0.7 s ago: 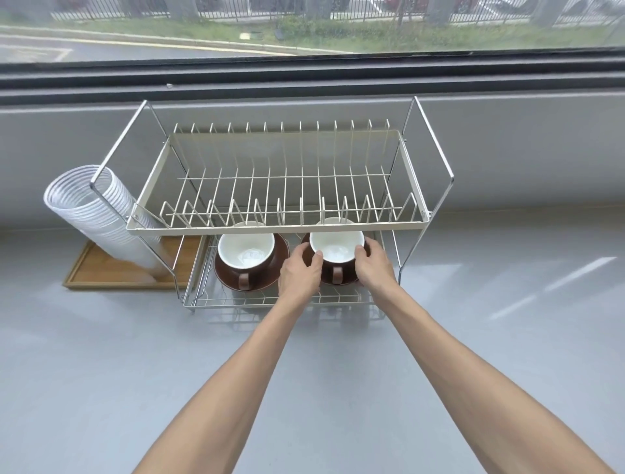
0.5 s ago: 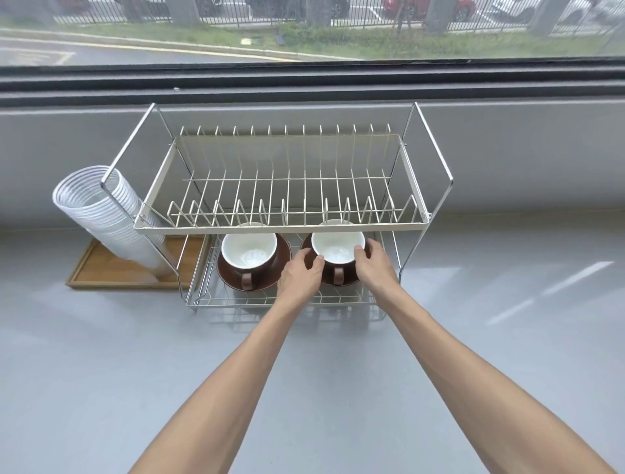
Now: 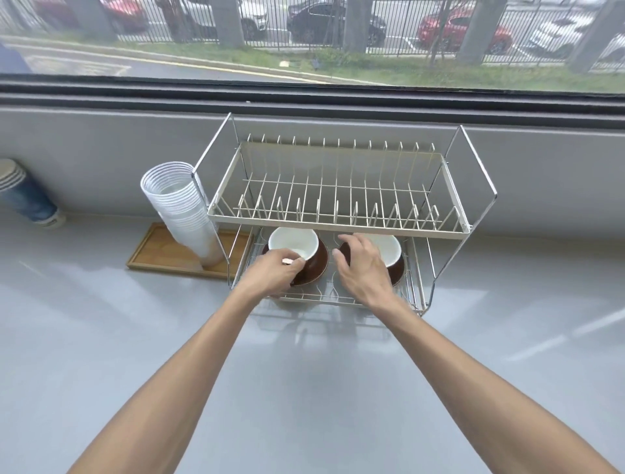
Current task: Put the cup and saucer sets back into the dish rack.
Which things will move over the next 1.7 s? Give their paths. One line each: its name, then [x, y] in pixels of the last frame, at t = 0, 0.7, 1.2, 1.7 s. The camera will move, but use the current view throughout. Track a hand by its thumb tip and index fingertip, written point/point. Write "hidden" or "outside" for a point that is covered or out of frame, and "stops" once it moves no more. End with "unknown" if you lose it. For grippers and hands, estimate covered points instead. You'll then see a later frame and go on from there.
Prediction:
left hand: [301, 258]/[302, 259] [269, 241]/[268, 236] [272, 243]/[271, 239] [276, 259]/[274, 257]
right hand: [337, 250]/[342, 237] [314, 241]/[318, 244] [321, 245]/[322, 238] [320, 250]/[323, 247]

